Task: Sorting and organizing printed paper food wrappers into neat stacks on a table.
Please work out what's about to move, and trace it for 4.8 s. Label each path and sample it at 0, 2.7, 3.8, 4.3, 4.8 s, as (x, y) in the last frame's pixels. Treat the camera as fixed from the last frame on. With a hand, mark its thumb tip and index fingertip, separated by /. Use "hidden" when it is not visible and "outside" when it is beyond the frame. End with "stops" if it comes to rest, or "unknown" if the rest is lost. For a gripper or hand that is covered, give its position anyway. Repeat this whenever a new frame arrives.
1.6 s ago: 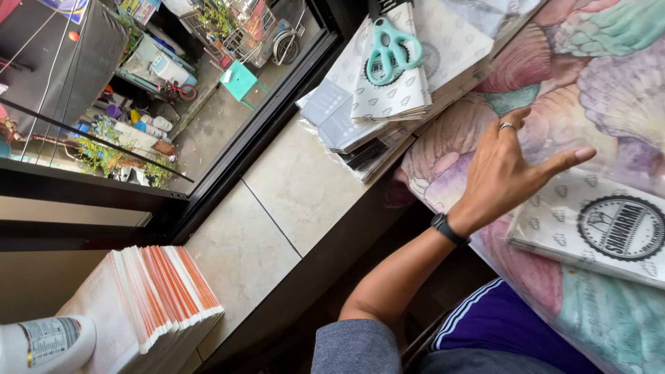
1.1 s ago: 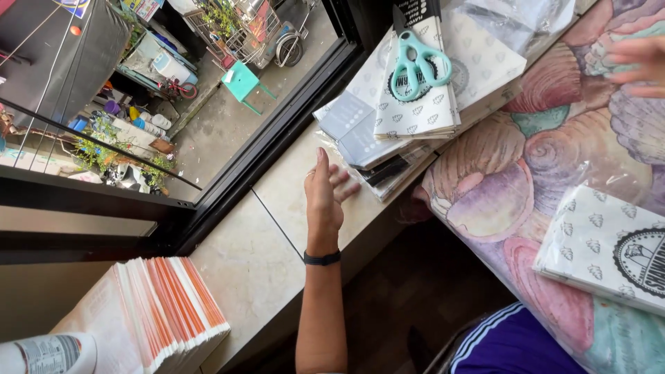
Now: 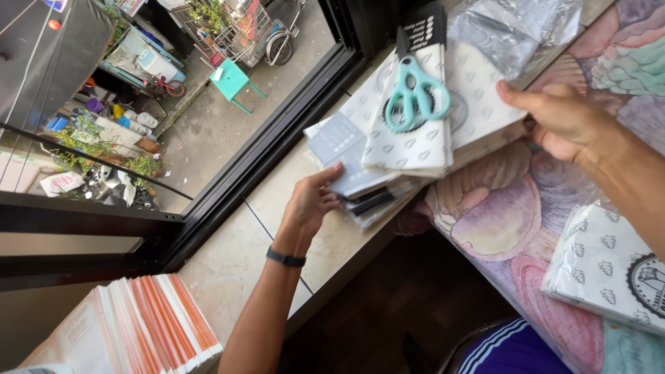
teal scissors: (414, 88) (282, 223) (280, 227) (284, 259) (267, 258)
large stack of unfolded wrappers: (384, 135) (278, 256) (273, 256) (279, 291) (271, 284)
plastic-wrapped pack of wrappers: (618, 265) (519, 166) (384, 117) stops
bundle of folded shawarma wrappers: (414, 109) (289, 234) (284, 239) (293, 271) (278, 273)
left hand: (341, 166)/(343, 175) (215, 285)/(217, 282) (219, 294)/(222, 292) (231, 338)/(235, 338) (201, 354)/(209, 339)
right hand: (494, 94)/(517, 108) (556, 98)/(527, 76) (328, 235)/(354, 216) (338, 281)/(352, 251) (344, 286)/(341, 251)

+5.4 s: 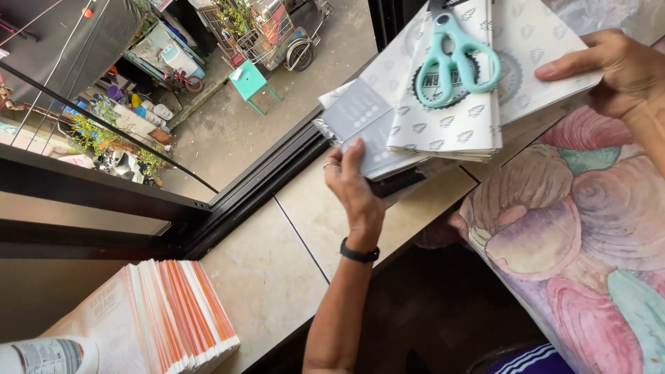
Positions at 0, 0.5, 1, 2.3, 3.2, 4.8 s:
teal scissors: (452, 50) (454, 81) (452, 82) (631, 237) (645, 233) (474, 83)
large stack of unfolded wrappers: (436, 93) (430, 115) (425, 108) stops
bundle of folded shawarma wrappers: (449, 83) (455, 105) (450, 103) outside outside outside
left hand: (356, 142)/(346, 144) (369, 143)/(368, 152) (387, 134)/(359, 124) (617, 236)/(621, 191) outside (482, 110)/(444, 85)
right hand: (541, 74)/(535, 61) (527, 94)/(543, 61) (460, 137)/(490, 123) outside unknown

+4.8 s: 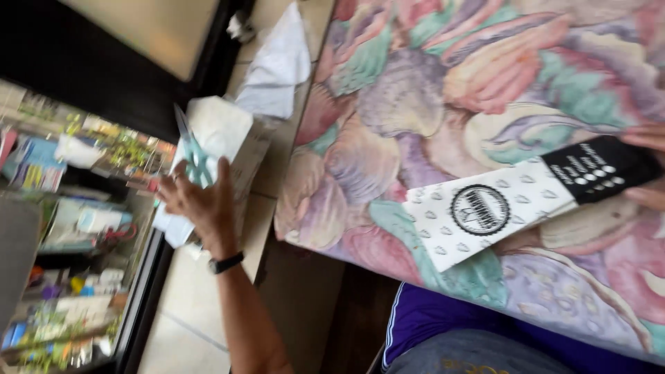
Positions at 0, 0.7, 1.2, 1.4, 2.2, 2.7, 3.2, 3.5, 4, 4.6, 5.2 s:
teal scissors: (193, 154) (213, 170) stops
bundle of folded shawarma wrappers: (519, 197) (529, 192) (538, 192) (532, 211) (535, 239) (526, 231) (548, 251) (566, 282) (601, 183) (554, 125) (540, 75)
left hand: (223, 161)/(189, 161) (514, 262)/(503, 176) (486, 219)/(493, 160) (490, 212)/(487, 210) (551, 287)/(531, 189) (528, 236)/(519, 191) (591, 310)/(539, 208) (596, 300)/(542, 230) (446, 110)/(433, 87) (495, 164)/(493, 110) (487, 124)/(497, 66)
right hand: (626, 190)/(628, 138) (626, 202)/(616, 151) (646, 190)/outside (627, 201)/outside (664, 236)/outside (619, 244)/(639, 203) (601, 316)/(609, 287) (550, 367)/(543, 337) outside (662, 154)/outside (630, 139)/outside

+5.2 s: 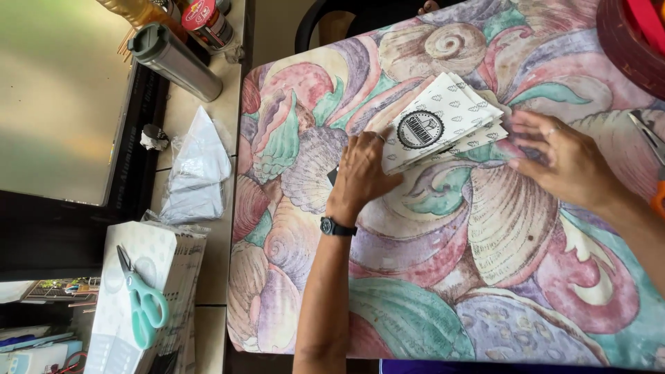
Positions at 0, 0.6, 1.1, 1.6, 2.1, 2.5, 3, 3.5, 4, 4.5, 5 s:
folded shawarma wrapper: hidden (494, 159) (573, 268) (465, 344) (418, 293) (433, 282) (471, 289) (508, 295) (441, 361) (518, 316) (482, 308)
folded shawarma wrapper: hidden hidden hidden hidden hidden hidden hidden hidden hidden (457, 223) (489, 241)
left hand: (401, 177)/(390, 128) (444, 184)/(444, 183) (477, 231)/(463, 217) (467, 230)/(451, 232) (420, 200)/(411, 204) (429, 229)/(422, 231) (434, 228)/(426, 225) (373, 254)/(378, 244) (443, 252)/(434, 253) (415, 227)/(409, 225) (463, 285)/(453, 260)
right hand: (513, 167)/(518, 118) (576, 149)/(571, 131) (600, 167)/(563, 171) (518, 260)/(521, 229) (587, 250)/(553, 228) (523, 228)/(503, 228) unknown

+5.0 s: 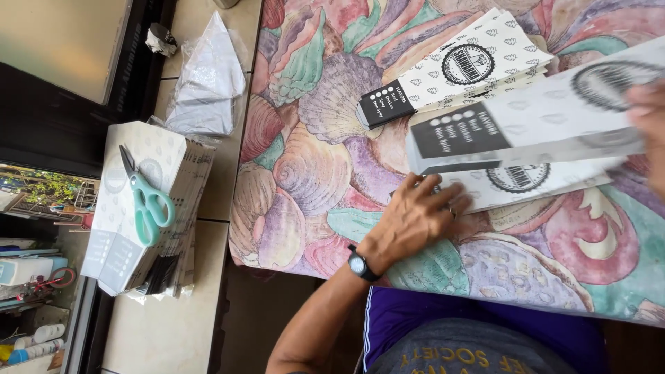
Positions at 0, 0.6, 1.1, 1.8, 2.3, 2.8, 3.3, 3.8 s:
folded shawarma wrapper: (547, 185) (505, 174) (506, 166) (493, 165) (525, 181) stops
folded shawarma wrapper: hidden hidden hidden hidden hidden (579, 79) (544, 145) (529, 171)
folded shawarma wrapper: hidden hidden hidden hidden hidden hidden (490, 144) (517, 138)
left hand: (472, 222)/(467, 197) (460, 229)/(459, 153) (463, 216)/(456, 156) (465, 192)/(454, 136) (427, 99)/(422, 98) (498, 128)/(488, 123) (462, 130)/(460, 126) (434, 125)/(440, 120)

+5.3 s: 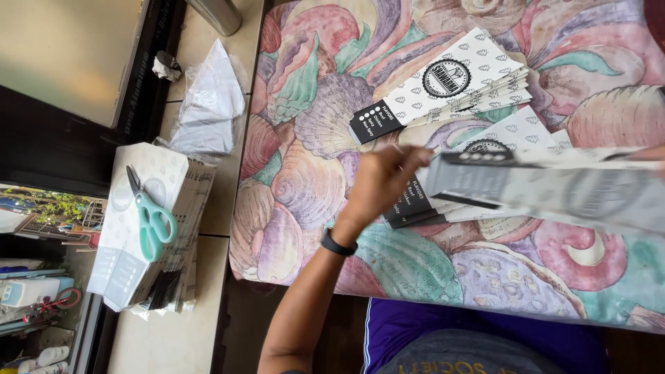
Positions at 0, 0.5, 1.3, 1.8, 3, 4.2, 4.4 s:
folded shawarma wrapper: hidden (500, 206) (499, 204) (498, 202) (522, 214) (564, 154) (511, 142)
left hand: (435, 163)/(426, 165) (467, 194)/(459, 192) (449, 193)/(438, 190) (462, 186)/(458, 187) (408, 139)/(427, 149) (451, 197)/(440, 192) (430, 202)/(425, 195)

